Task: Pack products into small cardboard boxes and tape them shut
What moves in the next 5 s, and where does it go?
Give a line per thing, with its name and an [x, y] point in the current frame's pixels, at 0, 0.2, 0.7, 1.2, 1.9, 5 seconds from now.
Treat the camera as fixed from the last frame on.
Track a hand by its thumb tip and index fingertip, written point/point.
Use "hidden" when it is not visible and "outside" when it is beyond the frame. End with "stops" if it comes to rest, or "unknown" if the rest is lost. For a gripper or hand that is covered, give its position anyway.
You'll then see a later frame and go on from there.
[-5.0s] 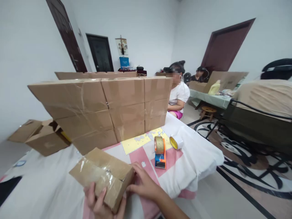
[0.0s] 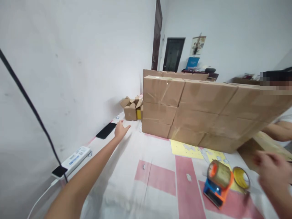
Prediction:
small cardboard box with glossy flaps: [130, 109] [130, 109] [130, 108] [129, 108] [106, 108] hidden
yellow snack box: [139, 114] [139, 114] [139, 108] [137, 110] [124, 111] [203, 197]
left hand: [129, 125]/[124, 120] [135, 117]/[122, 112] [130, 115]/[121, 112] [130, 115]/[120, 112] [108, 122]/[97, 115] unknown
right hand: [264, 154]/[259, 157] [159, 132]/[159, 134] [132, 114]/[134, 111] [132, 115]/[138, 108] [122, 123]/[118, 117] [173, 176]/[176, 174]

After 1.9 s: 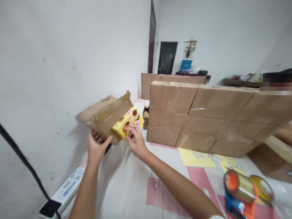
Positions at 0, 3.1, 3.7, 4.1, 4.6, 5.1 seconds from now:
small cardboard box with glossy flaps: [106, 118] hidden [205, 189] [216, 186] [216, 181] [220, 182]
yellow snack box: [128, 122] outside [233, 168] [204, 180] [201, 174] [199, 172]
right hand: [128, 137]/[123, 130] [194, 197]/[196, 193] [261, 211]/[242, 187] [213, 186]/[209, 183] [205, 182]/[202, 172] [207, 179]/[204, 173]

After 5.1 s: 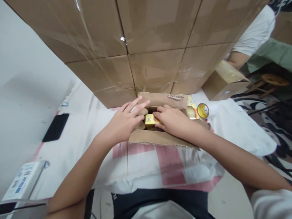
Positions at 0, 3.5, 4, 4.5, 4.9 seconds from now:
small cardboard box with glossy flaps: [164, 123] [149, 125] [146, 117] [145, 122] [146, 125]
yellow snack box: [154, 119] hidden [149, 117] [147, 117] [147, 117]
right hand: [157, 124]/[157, 119] [169, 118]/[175, 110] [167, 116]/[172, 110] [171, 115]/[167, 107] [183, 113]/[179, 102]

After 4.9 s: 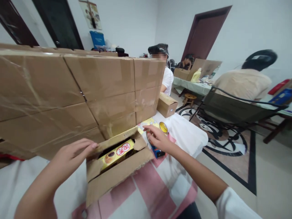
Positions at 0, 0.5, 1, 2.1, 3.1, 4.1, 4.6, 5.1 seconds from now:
small cardboard box with glossy flaps: [118, 163] [119, 154] [123, 150] [122, 158] stops
orange and blue tape dispenser: [157, 150] [157, 150] [157, 150] [167, 161] [160, 160] [159, 158] [161, 155] [162, 153]
left hand: [96, 145]/[98, 149] [97, 145]/[102, 148] [121, 159]/[121, 156] [174, 165]/[160, 135] [175, 189]/[176, 192] [169, 197]/[170, 197] [181, 198]/[178, 200] [139, 209]/[140, 209]
right hand: [148, 136]/[142, 128] [138, 144]/[139, 130] [138, 143]/[139, 130] [186, 144]/[168, 147] [177, 152]/[167, 158] [177, 143]/[162, 141] unknown

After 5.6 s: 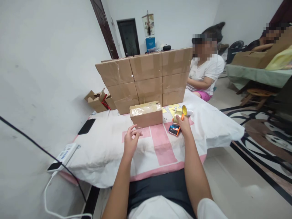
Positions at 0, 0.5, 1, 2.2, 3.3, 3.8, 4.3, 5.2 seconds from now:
small cardboard box with glossy flaps: [146, 114] [146, 114] [146, 114] [146, 113] [136, 114] [135, 113] [130, 118] [217, 104]
strip of clear tape: [138, 130] [145, 133] [136, 107] hidden hidden hidden hidden hidden
small white label sticker: hidden hidden hidden hidden [143, 104] [141, 105] [134, 113] hidden
left hand: [140, 131]/[137, 126] [144, 135]/[142, 130] [132, 113]/[128, 106] [146, 117]/[147, 108] [127, 117]/[126, 108] [125, 117]/[125, 109] [134, 115]/[118, 109] [218, 110]/[217, 91]
right hand: [177, 115]/[177, 117] [148, 133]/[148, 133] [146, 105]/[146, 107] [177, 106]/[176, 105] [143, 104]/[146, 106] [140, 106]/[139, 100] [134, 113]/[132, 104] [221, 110]/[228, 104]

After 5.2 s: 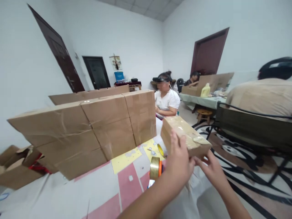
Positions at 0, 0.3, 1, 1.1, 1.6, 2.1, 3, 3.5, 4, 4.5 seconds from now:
small cardboard box with glossy flaps: [185, 139] [178, 133] [169, 128] stops
open small cardboard box: [16, 167] [16, 167] [16, 167] [16, 167] [6, 161] [44, 163] [111, 166] [110, 173] [110, 174] [102, 181]
red snack packet: [39, 165] [39, 165] [39, 165] [39, 165] [33, 158] outside [120, 183] [121, 195] [118, 205] [116, 146]
left hand: [191, 157]/[183, 135] [183, 141]/[178, 133] [51, 177]/[47, 175] [28, 177]/outside [31, 166]/outside unknown
right hand: [192, 154]/[194, 143] [184, 142]/[186, 138] [119, 154]/[121, 155] [62, 184]/[61, 183] [25, 176]/[35, 160] outside [115, 190]/[114, 193] [125, 203]/[124, 183] [124, 206]/[125, 194] [102, 164]/[111, 149]

